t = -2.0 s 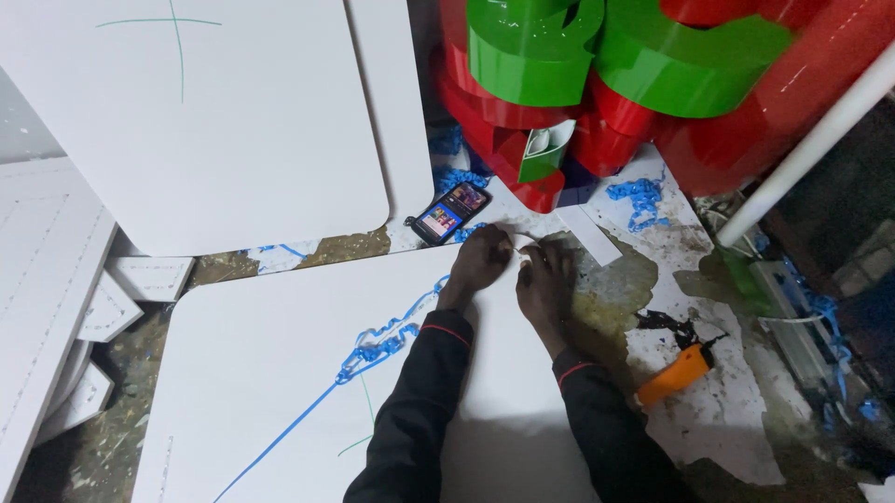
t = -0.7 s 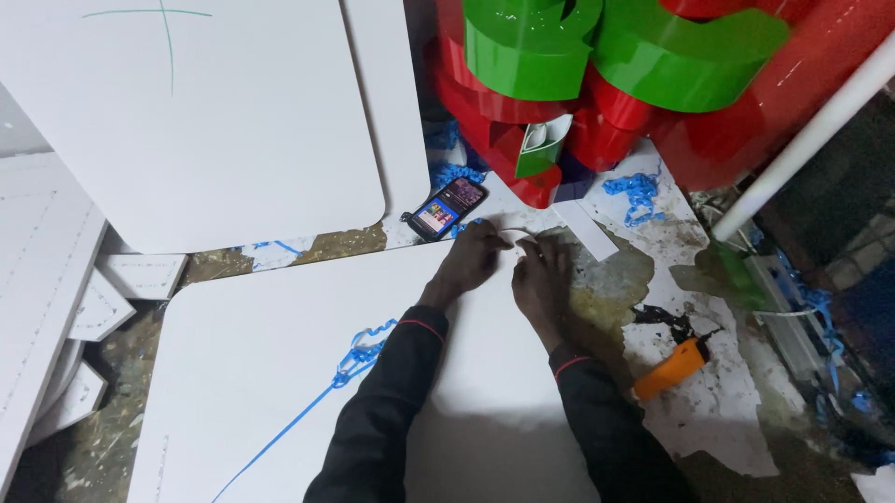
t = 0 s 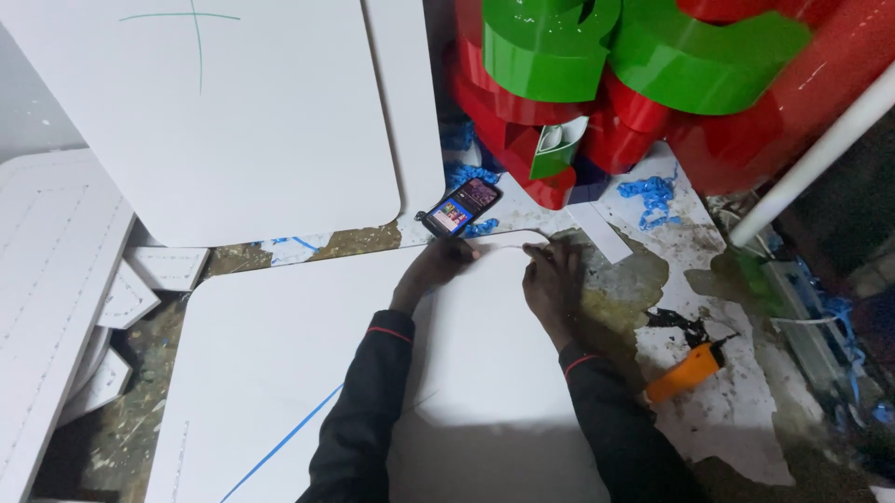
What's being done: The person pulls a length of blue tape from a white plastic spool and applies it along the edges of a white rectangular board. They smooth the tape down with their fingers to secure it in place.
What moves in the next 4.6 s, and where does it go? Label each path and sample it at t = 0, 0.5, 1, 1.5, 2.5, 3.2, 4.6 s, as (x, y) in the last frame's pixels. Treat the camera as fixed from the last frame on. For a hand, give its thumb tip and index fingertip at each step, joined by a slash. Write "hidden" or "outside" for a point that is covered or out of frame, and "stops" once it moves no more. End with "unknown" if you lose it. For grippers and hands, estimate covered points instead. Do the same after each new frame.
white LED strip tape: (501, 247) (470, 254) (469, 255) (469, 256) (469, 255) (410, 279) (412, 285)
crinkled blue tape backing: (319, 407) (321, 374) (349, 331) (353, 326) (358, 322) (316, 359) (241, 408)
left hand: (468, 259)/(475, 254) (418, 260)/(412, 259) (415, 262)/(406, 262) (415, 263)/(406, 266) (418, 260)/(411, 261) (294, 297)/(296, 302) (305, 331)/(306, 334)
right hand: (535, 263)/(523, 249) (537, 263)/(524, 249) (536, 261)/(524, 248) (534, 265)/(522, 250) (532, 273)/(511, 247) (522, 264)/(510, 250) (511, 267)/(510, 250)

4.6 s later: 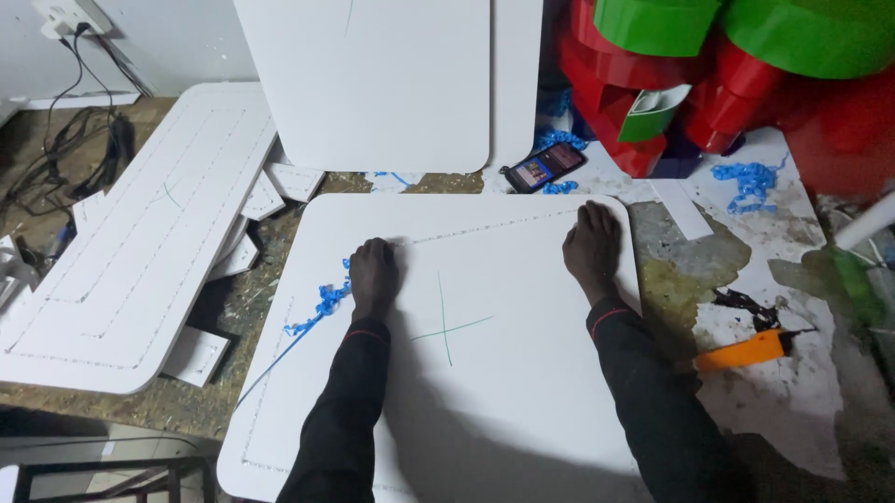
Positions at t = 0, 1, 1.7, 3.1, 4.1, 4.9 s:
white LED strip tape: (482, 228) (478, 212) (476, 208) (438, 213) (394, 208) (388, 210)
crinkled blue tape backing: (327, 299) (328, 254) (330, 251) (331, 254) (328, 243) (268, 240)
left hand: (385, 250)/(386, 253) (393, 207)/(386, 216) (393, 206)/(387, 213) (396, 209)/(389, 215) (375, 205)/(374, 211) (369, 229)/(364, 213)
right hand: (577, 227)/(579, 212) (573, 224)/(584, 209) (575, 224)/(581, 206) (461, 225)/(475, 214) (382, 233)/(406, 213) (399, 224)/(422, 208)

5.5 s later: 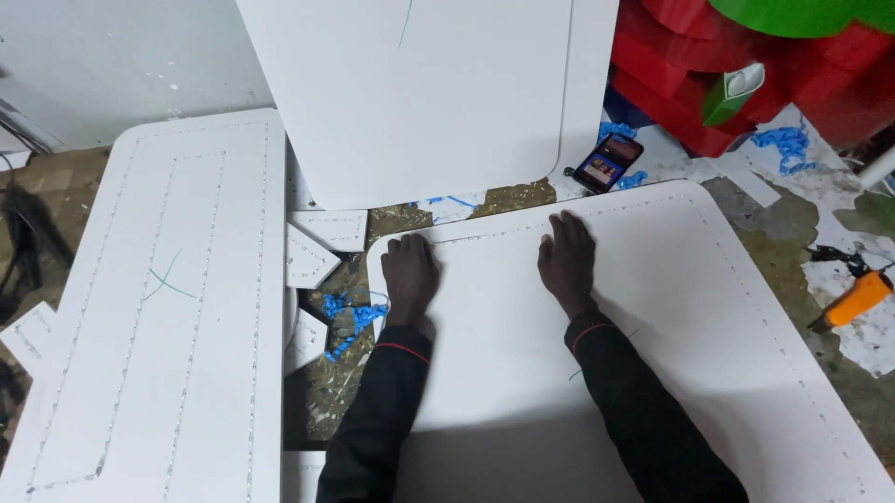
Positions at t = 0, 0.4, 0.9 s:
white LED strip tape: (489, 235) (494, 215) (481, 239)
left hand: (429, 251)/(424, 251) (427, 219)/(427, 221) (399, 256)/(388, 264)
right hand: (545, 236)/(551, 216) (547, 237)/(557, 212) (566, 239)/(575, 213)

